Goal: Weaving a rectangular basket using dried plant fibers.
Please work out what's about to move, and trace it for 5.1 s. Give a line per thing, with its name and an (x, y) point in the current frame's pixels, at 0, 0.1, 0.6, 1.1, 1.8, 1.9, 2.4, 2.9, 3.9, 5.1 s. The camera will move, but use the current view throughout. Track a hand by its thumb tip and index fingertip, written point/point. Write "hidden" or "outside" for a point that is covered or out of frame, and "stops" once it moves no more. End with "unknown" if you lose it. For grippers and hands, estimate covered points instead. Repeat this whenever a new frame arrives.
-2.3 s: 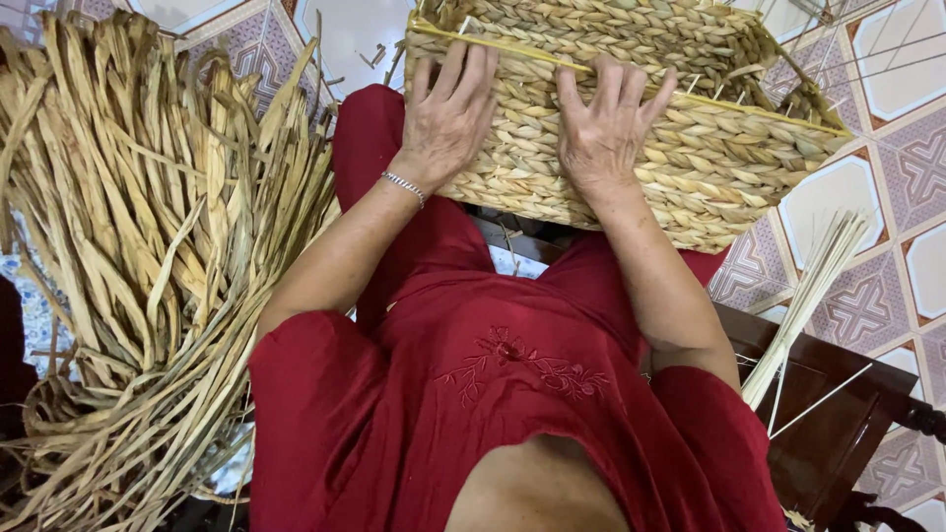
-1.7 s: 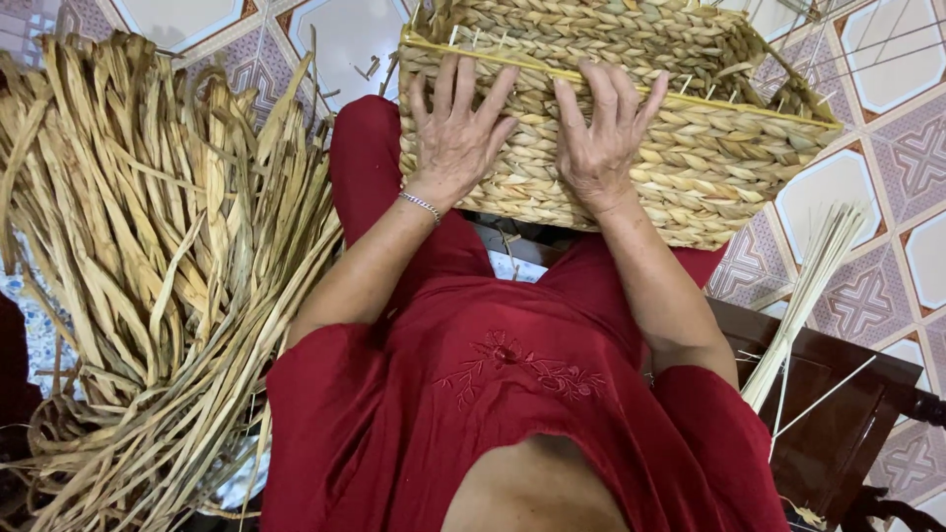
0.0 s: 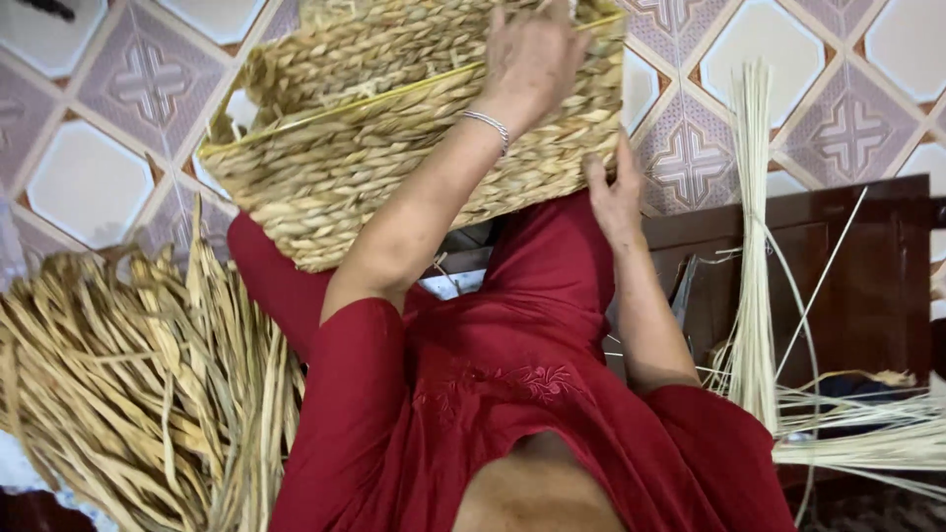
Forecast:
rectangular woven basket: (421, 126) (416, 124) (454, 128) (495, 128) (479, 145) (480, 144) (473, 148) (499, 145) (483, 142) (487, 134)
bunch of dried plant fibers: (155, 387) (155, 387) (155, 387) (155, 387) (155, 387) (155, 387) (155, 387) (155, 387) (155, 387) outside
left hand: (590, 34)/(562, 7) (588, 28)/(563, 16) (523, 34)/(503, 48) (324, 161)/(333, 189) (345, 170)/(339, 204) (355, 176)/(354, 198) (445, 224)/(449, 226) (480, 223)/(484, 220) (307, 321)/(299, 315) (274, 382)/(252, 384)
right hand: (591, 153)/(621, 119) (591, 154)/(617, 119) (653, 165)/(609, 142) (533, 256)/(559, 187) (518, 272)/(535, 219) (522, 272)/(539, 221) (543, 256)/(554, 207) (546, 245)/(557, 208) (516, 247)/(538, 183) (511, 243)/(535, 175)

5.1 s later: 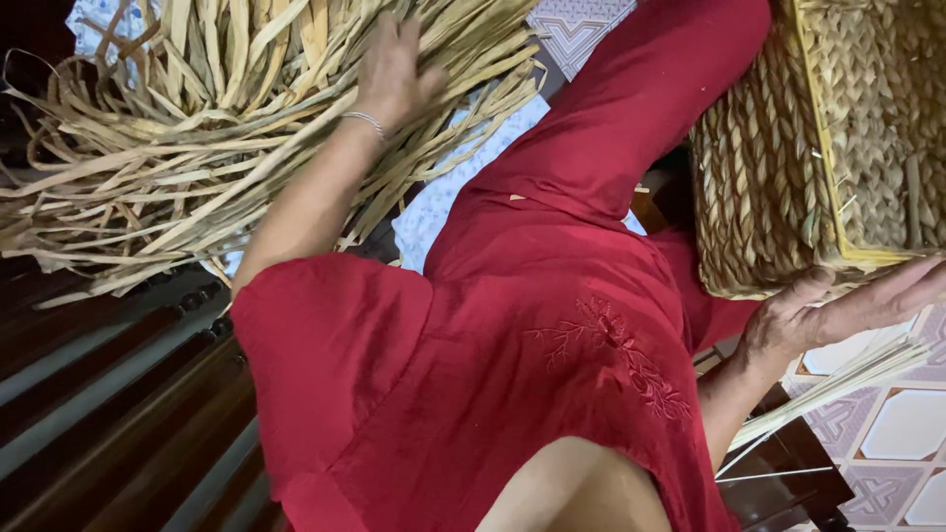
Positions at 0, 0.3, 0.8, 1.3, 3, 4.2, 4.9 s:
rectangular woven basket: (828, 148) (831, 147) (848, 147) (937, 161) stops
long dried fiber strand: hidden hidden hidden (536, 69) (900, 150) (920, 353) outside
bunch of dried plant fibers: (281, 126) (284, 129) (280, 129) (257, 121) (859, 324) stops
left hand: (437, 69)/(420, 42) (427, 51)/(420, 36) (431, 58)/(428, 26) (462, 124)/(472, 75) outside outside (915, 365)/(941, 362)
right hand: (828, 271)/(937, 261) (834, 277)/(941, 262) (838, 293)/(911, 301) (559, 74)/(576, 63) outside outside outside

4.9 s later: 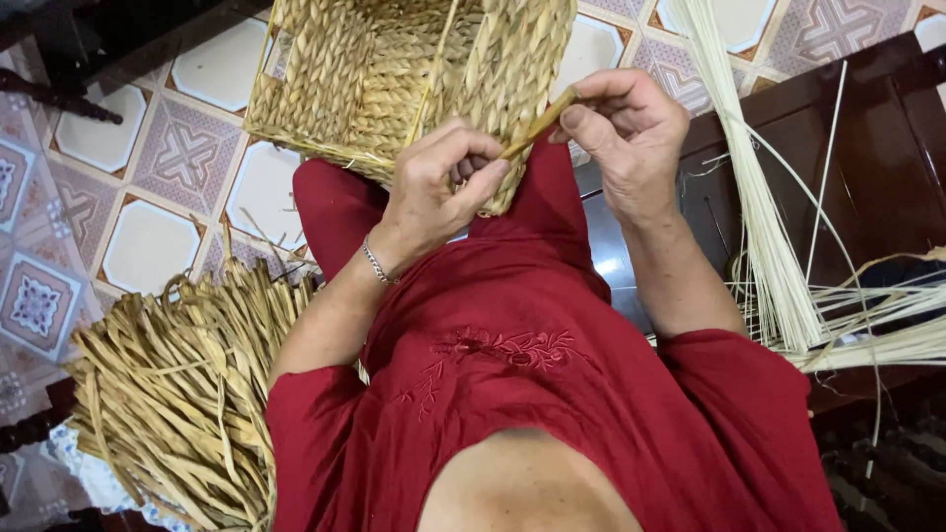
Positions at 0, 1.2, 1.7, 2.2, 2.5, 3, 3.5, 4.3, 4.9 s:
long dried fiber strand: (525, 136) (468, 209) (483, 173) (479, 158) (558, 98) (635, 160) (513, 187) (565, 138) (510, 103)
split dried fiber strip: hidden hidden hidden hidden (349, 141) (257, 264) (343, 244) (348, 237) (373, 244)
left hand: (500, 164)/(495, 151) (478, 167)/(485, 152) (478, 172)/(472, 160) (460, 149)/(460, 150) (234, 153)/(255, 146) (44, 336)/(59, 321) (295, 227)/(275, 215) (388, 229)/(388, 233) (506, 191)/(502, 142)
right hand: (571, 112)/(579, 89) (507, 162)/(506, 153) (498, 160)/(494, 150) (502, 137)/(496, 141) (701, 60)/(687, 55) (840, 112)/(828, 108) (554, 179)/(550, 180) (610, 118)/(604, 131) (573, 123)/(564, 129)

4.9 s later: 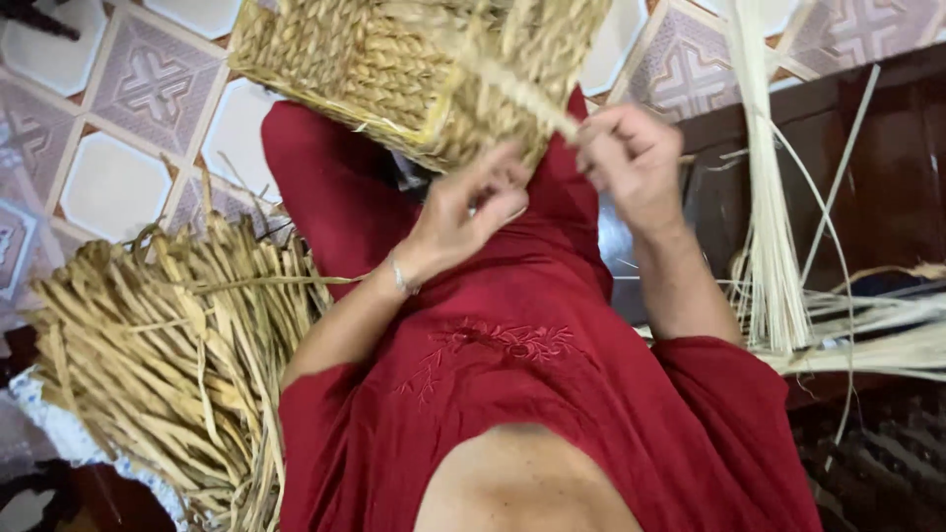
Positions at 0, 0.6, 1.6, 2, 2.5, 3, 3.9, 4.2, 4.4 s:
long dried fiber strand: (532, 100) (504, 135) (574, 191) (568, 174) (591, 98) (616, 104) (387, 133) (264, 126) (311, 63)
left hand: (520, 202)/(520, 147) (422, 98)/(428, 99) (465, 83)/(470, 76) (478, 63)/(488, 59) (472, 47)/(475, 49) (512, 77)/(506, 62) (410, 48)/(451, 52) (238, 32)/(271, 31) (63, 87)/(92, 78)
right hand: (601, 130)/(590, 137) (557, 144)/(552, 133) (562, 107)/(560, 100) (549, 72)/(545, 79) (576, 77)/(576, 70) (658, 110)/(653, 134) (503, 47)/(522, 34) (503, 50)/(526, 44) (514, 43)/(542, 39)

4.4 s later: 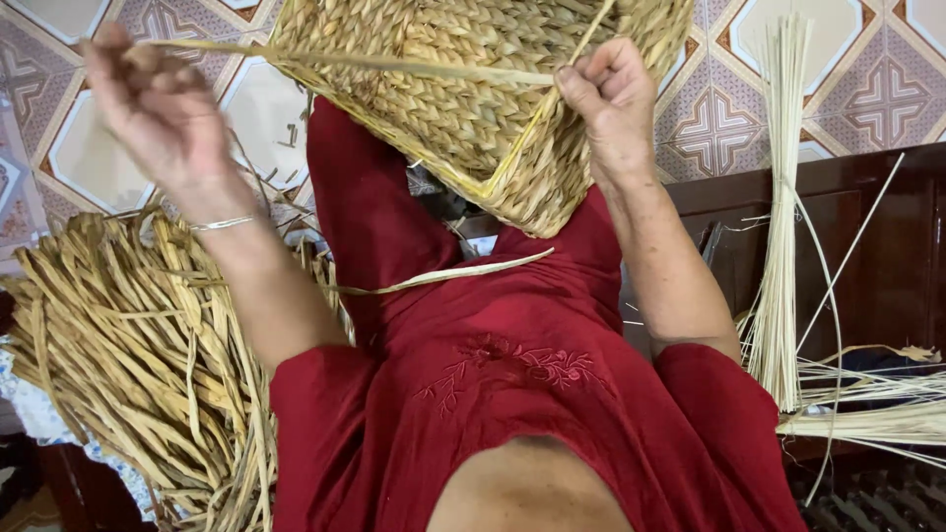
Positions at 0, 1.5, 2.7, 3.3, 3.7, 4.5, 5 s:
rectangular woven basket: (480, 86) (484, 72) (489, 70) stops
long dried fiber strand: (355, 62) (377, 71) (398, 77) (418, 85) (436, 74) (578, 104) (660, 210)
left hand: (84, 51)/(117, 45) (527, 57)/(514, 32) (554, 80)/(547, 72) (557, 81)/(554, 70) (552, 77)/(551, 73) (576, 77)/(573, 58) (571, 89)/(574, 67)
right hand: (562, 70)/(591, 70) (572, 90)/(603, 65) (569, 88)/(598, 80) (577, 91)/(593, 76) (581, 88)/(587, 72) (645, 151)/(654, 155) (762, 326)/(764, 333)

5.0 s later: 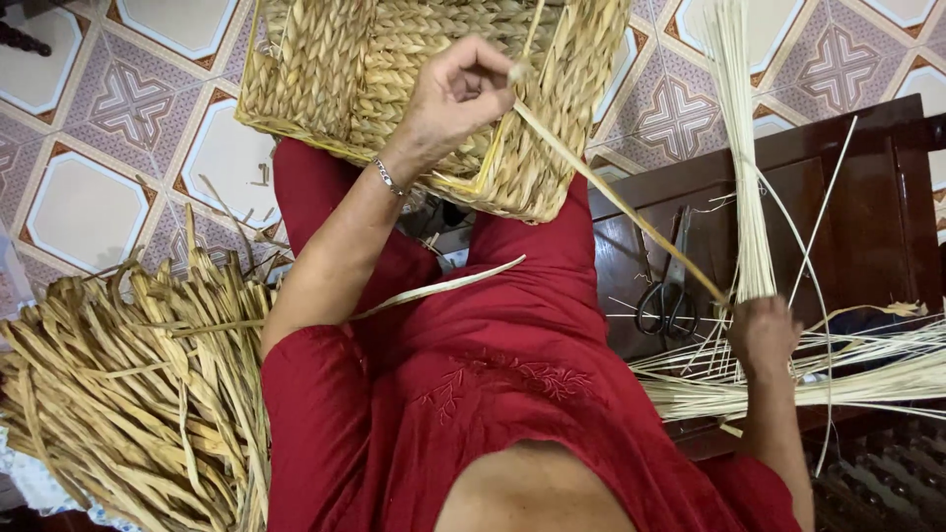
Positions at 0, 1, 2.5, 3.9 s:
long dried fiber strand: (621, 204) (559, 161) (305, 77) (442, 78)
left hand: (511, 99)/(509, 78) (505, 107)/(502, 100) (89, 48)/(100, 38) (492, 96)/(477, 72)
right hand: (739, 305)/(742, 312) (545, 154)/(553, 156) (527, 107)/(548, 77) (525, 112)/(548, 93)

